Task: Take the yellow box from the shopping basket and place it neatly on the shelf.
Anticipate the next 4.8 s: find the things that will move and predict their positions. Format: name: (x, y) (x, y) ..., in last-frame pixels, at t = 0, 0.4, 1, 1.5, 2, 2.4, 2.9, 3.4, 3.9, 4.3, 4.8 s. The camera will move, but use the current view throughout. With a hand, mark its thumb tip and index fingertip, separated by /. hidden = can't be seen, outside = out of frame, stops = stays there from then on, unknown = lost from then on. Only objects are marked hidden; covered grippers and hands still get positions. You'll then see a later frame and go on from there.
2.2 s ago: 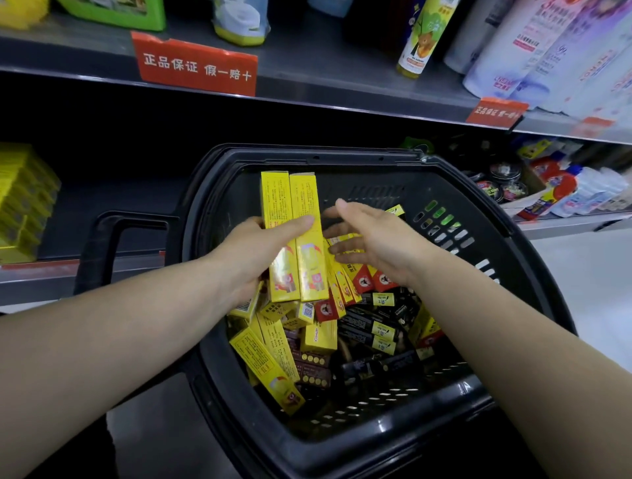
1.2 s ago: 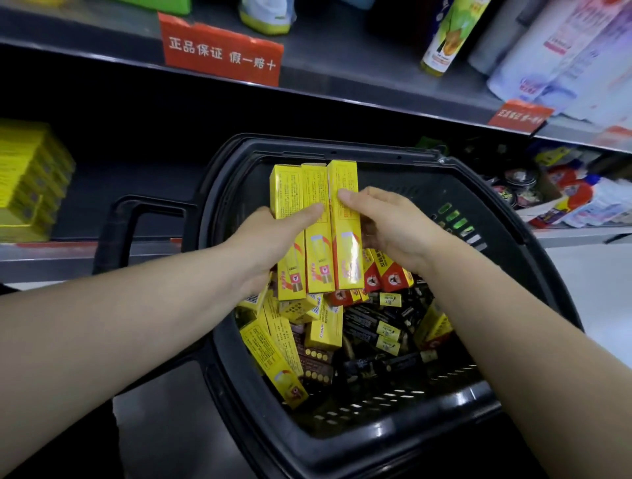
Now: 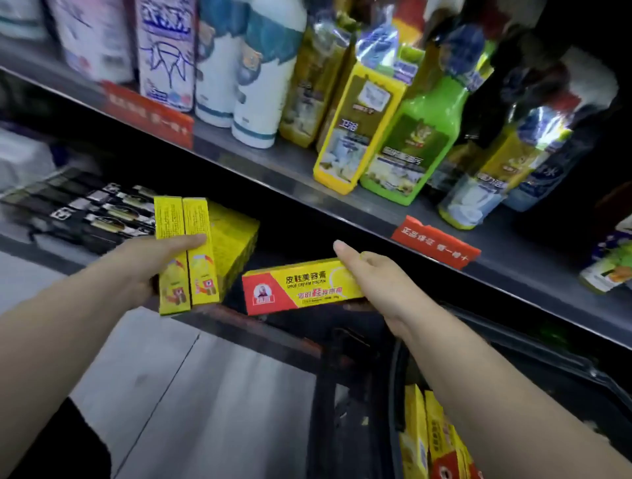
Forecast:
yellow box with red end: (172, 255) (89, 242) (113, 248) (149, 247) (147, 247) (157, 251) (167, 249) (210, 238) (217, 222) stops
yellow box with red end: (200, 251) (128, 243) (148, 249) (192, 254) (239, 219) (219, 236) (210, 234) stops
yellow box with red end: (304, 286) (212, 233) (201, 249) stops
left hand: (208, 243)/(204, 247) (127, 225)/(117, 224) (145, 229)/(137, 230) (179, 235)/(187, 236) (163, 213)/(164, 230) (171, 217)/(172, 234) (176, 212)/(188, 229) (163, 188)/(186, 218) (207, 261)/(199, 233) (216, 251)/(210, 226) (381, 330)/(392, 314)
right hand: (331, 241)/(332, 275) (216, 236)/(237, 234) (209, 263)/(226, 245) (181, 211)/(195, 189) (239, 206)/(246, 212) (211, 240)/(233, 233) (196, 250)/(212, 206) (212, 250)/(220, 226) (224, 232)/(229, 219) (236, 236)/(248, 222) (412, 332)/(410, 325)

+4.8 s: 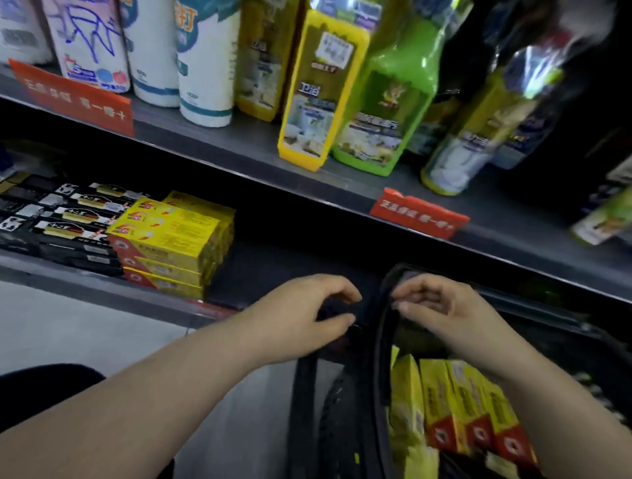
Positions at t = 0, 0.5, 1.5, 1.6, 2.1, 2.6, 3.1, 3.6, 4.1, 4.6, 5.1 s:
yellow box with red end: hidden (447, 400) (469, 389) (458, 381) (456, 396) (444, 382) (433, 380) (443, 362) (380, 340) (178, 275) (95, 257)
yellow box with red end: (504, 417) (504, 417) (504, 417) (504, 417) (506, 403) (485, 393) (473, 395) (492, 375) (442, 364) (200, 270) (111, 237)
yellow box with red end: (470, 405) (470, 405) (470, 405) (470, 405) (470, 405) (470, 405) (475, 398) (512, 381) (475, 380) (278, 286) (207, 192)
left hand: (357, 313)/(368, 295) (460, 432)/(459, 410) (501, 378)/(446, 370) (489, 375)/(466, 381) (483, 386)/(475, 402) (484, 387)/(466, 392) (467, 403)/(447, 385) (487, 374)/(453, 358) (425, 366)/(417, 337) (210, 270)/(212, 271) (125, 235)/(117, 248)
right hand: (392, 310)/(389, 304) (449, 447)/(443, 427) (501, 430)/(465, 393) (508, 400)/(490, 385) (498, 406)/(512, 401) (492, 376)/(477, 389) (475, 412)/(484, 384) (486, 362)/(501, 375) (453, 332)/(431, 325) (292, 242)/(307, 245) (237, 198)/(240, 200)

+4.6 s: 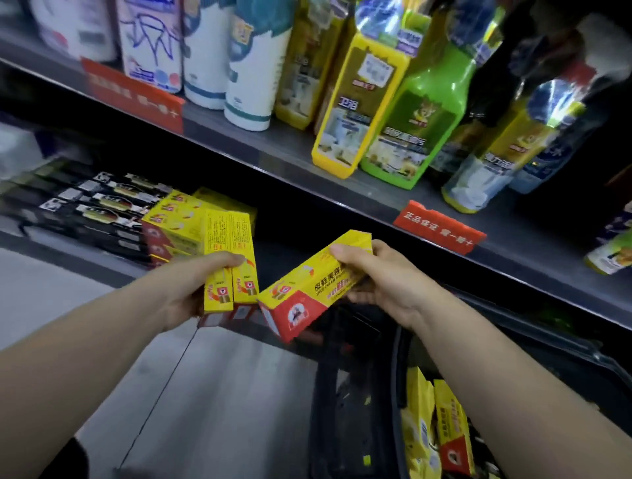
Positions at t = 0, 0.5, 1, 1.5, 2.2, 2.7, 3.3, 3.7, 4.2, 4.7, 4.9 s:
yellow box with red end: (217, 267) (138, 240) (155, 238) (183, 230) (173, 232) (179, 230) (208, 233) (236, 193) (225, 183) (235, 185) (235, 185)
yellow box with red end: (242, 263) (166, 230) (179, 230) (213, 227) (260, 195) (232, 193) (222, 191) stops
yellow box with red end: (316, 284) (250, 194) (221, 199) stops
left hand: (247, 265)/(247, 266) (169, 225)/(159, 236) (183, 227)/(170, 234) (211, 229)/(205, 227) (188, 207)/(188, 222) (183, 214)/(168, 226) (214, 213)/(206, 215) (214, 243)/(213, 224) (219, 261)/(222, 231) (236, 251)/(241, 226) (289, 256)/(302, 240)
right hand: (329, 246)/(339, 250) (271, 201)/(273, 202) (236, 213)/(235, 202) (204, 201)/(205, 188) (279, 184)/(275, 188) (239, 198)/(247, 196) (221, 235)/(209, 209) (254, 201)/(261, 187) (248, 195)/(245, 183) (259, 220)/(260, 211) (299, 252)/(292, 245)

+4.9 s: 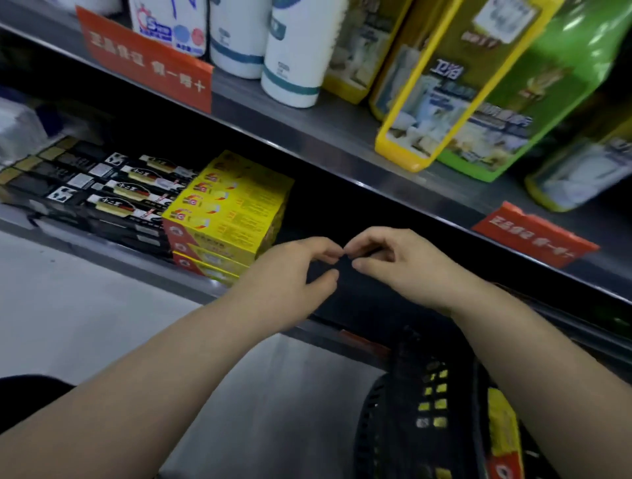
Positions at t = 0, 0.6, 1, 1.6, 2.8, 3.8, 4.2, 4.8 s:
yellow box with red end: (504, 437) (504, 437) (499, 433) (592, 454) outside outside outside outside
left hand: (338, 269)/(351, 247) outside/(609, 454) outside outside/(585, 442) outside outside/(612, 465) outside outside/(461, 453)
right hand: (347, 262)/(339, 254) (553, 461)/(542, 451) (509, 454)/(523, 434) (593, 447)/(583, 473) outside outside/(607, 416) outside/(602, 401) (523, 433)/(505, 331)

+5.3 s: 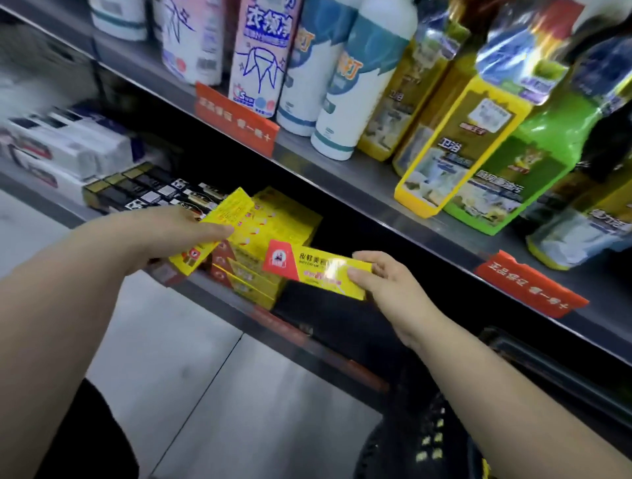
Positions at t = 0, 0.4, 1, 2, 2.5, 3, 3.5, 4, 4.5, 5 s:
yellow box with red end: (205, 237) (194, 212) (241, 225) (252, 241) (252, 238) (253, 231) stops
yellow box with red end: (318, 270) (257, 233) (272, 235) (263, 218) stops
yellow box with red end: hidden hidden hidden hidden hidden hidden hidden outside outside (622, 448)
left hand: (236, 223)/(199, 223) (217, 192)/(180, 200) (261, 215)/(246, 225) (253, 236)/(214, 220) (241, 239)/(226, 220) (310, 264)/(311, 256) outside outside outside/(561, 439) (481, 418)/(490, 383)
right hand: (345, 270)/(348, 258) (275, 247)/(280, 226) (265, 241)/(290, 186) (279, 228)/(279, 217) (271, 234)/(283, 215) (324, 255)/(319, 240) (505, 446)/(499, 448) outside (543, 442)/(529, 399) (541, 440)/(546, 392)

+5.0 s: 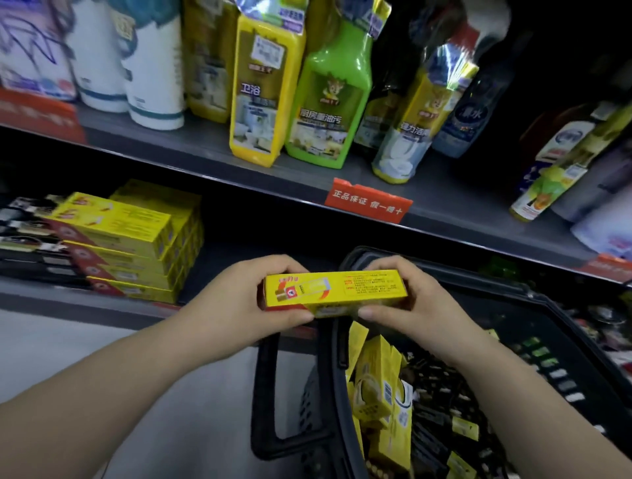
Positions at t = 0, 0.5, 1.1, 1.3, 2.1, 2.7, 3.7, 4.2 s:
yellow box with red end: (335, 291) (192, 216) (111, 189) (111, 188) (112, 191) (113, 192) (165, 212) hidden
left hand: (315, 318)/(317, 287) (172, 250)/(151, 198) (158, 260)/(136, 212) (157, 259)/(136, 212) (157, 263)/(134, 209) (159, 265)/(132, 214) (391, 363)/(404, 351) (411, 363)/(416, 348)
right hand: (358, 316)/(363, 279) (243, 240)/(253, 228) (151, 209)/(157, 198) (148, 212)/(155, 199) (150, 223)/(188, 207) (161, 212)/(184, 206) (406, 352)/(400, 356) (369, 381)/(394, 366)

